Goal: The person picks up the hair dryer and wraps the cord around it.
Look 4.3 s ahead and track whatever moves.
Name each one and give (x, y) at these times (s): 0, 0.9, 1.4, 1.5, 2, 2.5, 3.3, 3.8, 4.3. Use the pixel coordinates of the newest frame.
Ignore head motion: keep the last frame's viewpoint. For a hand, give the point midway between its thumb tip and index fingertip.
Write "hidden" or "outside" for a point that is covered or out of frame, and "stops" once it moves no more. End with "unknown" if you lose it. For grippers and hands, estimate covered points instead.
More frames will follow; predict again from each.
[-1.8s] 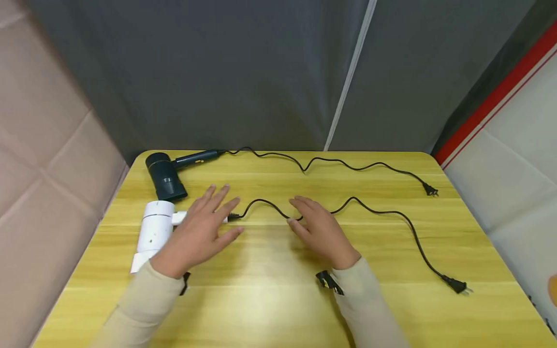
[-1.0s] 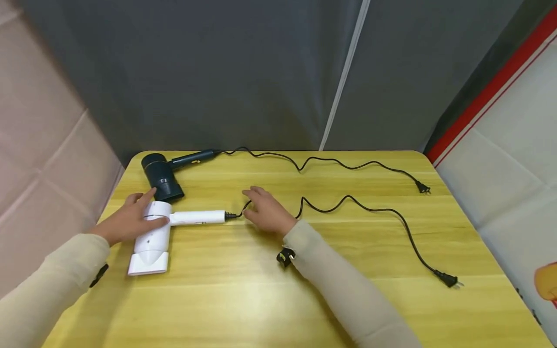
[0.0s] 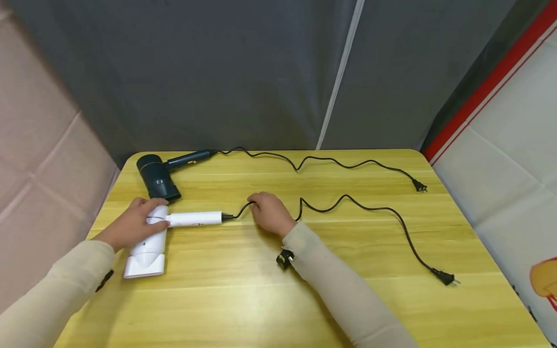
white hair dryer with black cord: (159, 226) (158, 229) (165, 213) (168, 210) (187, 204) (204, 212) (200, 206) (193, 203) (193, 206)
left hand: (166, 215) (171, 226) (172, 211) (176, 209) (194, 202) (213, 212) (214, 204) (206, 201) (206, 204)
right hand: (249, 203) (252, 206) (267, 193) (273, 188) (297, 173) (275, 178) (260, 211) (267, 223) (270, 221)

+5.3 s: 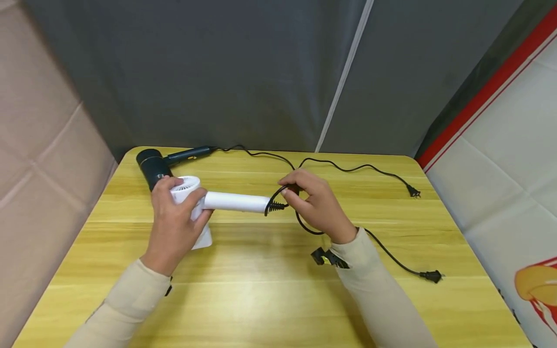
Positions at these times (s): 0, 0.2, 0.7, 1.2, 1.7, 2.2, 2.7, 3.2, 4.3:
white hair dryer with black cord: (195, 204) (198, 207) (203, 207) (207, 207) (206, 205) (199, 203) (203, 205) (208, 205) (208, 208)
left hand: (207, 204) (209, 207) (214, 210) (219, 211) (217, 208) (211, 203) (214, 207) (219, 207) (217, 211)
right hand: (279, 190) (278, 186) (278, 185) (277, 194) (271, 212) (268, 233) (268, 240) (262, 246) (262, 215)

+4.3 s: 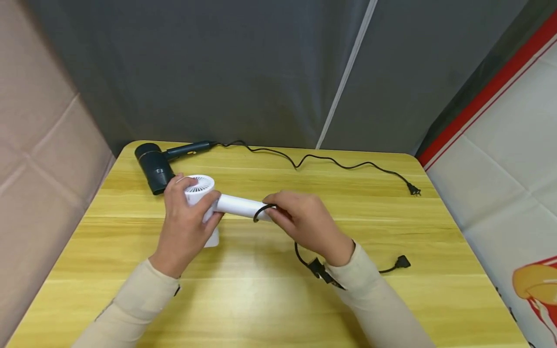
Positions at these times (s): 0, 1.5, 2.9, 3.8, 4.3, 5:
white hair dryer with black cord: (208, 205) (212, 204) (218, 203) stops
left hand: (217, 207) (224, 207) (231, 202) (229, 202) (232, 206) (234, 205)
right hand: (263, 212) (287, 184) (271, 232) (284, 238) (293, 210) (296, 178)

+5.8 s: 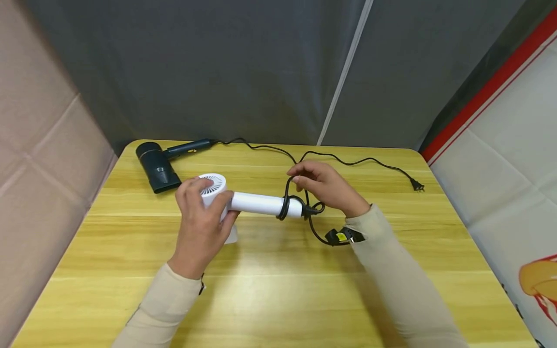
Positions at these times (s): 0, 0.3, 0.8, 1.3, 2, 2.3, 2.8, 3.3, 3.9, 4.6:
right hand: (291, 177) (285, 185) (277, 207) (274, 228) (284, 235) (286, 225) (280, 214) (285, 198) (290, 193) (285, 203)

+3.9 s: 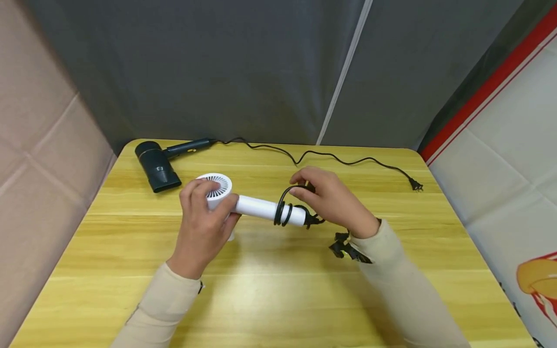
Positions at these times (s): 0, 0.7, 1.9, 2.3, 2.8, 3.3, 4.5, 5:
white hair dryer with black cord: (225, 204) (223, 201) (216, 197) (221, 201) (225, 202) (227, 207) (227, 206) (220, 202)
left hand: (237, 208) (236, 204) (228, 196) (233, 201) (238, 203) (239, 211) (241, 206) (233, 198)
right hand: (289, 192) (284, 202) (272, 222) (276, 222) (287, 213) (291, 192) (287, 204) (278, 222)

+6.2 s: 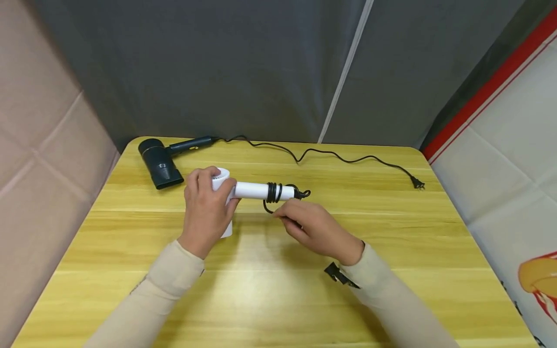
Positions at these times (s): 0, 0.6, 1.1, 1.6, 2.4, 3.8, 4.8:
white hair dryer with black cord: (225, 194) (235, 201) (238, 207) (236, 206) (246, 198) (256, 201) (254, 201)
left hand: (235, 193) (247, 204) (250, 213) (251, 205) (260, 193) (265, 194) (235, 163)
right hand: (277, 219) (289, 194) (289, 199) (286, 208) (283, 203) (287, 211) (338, 171)

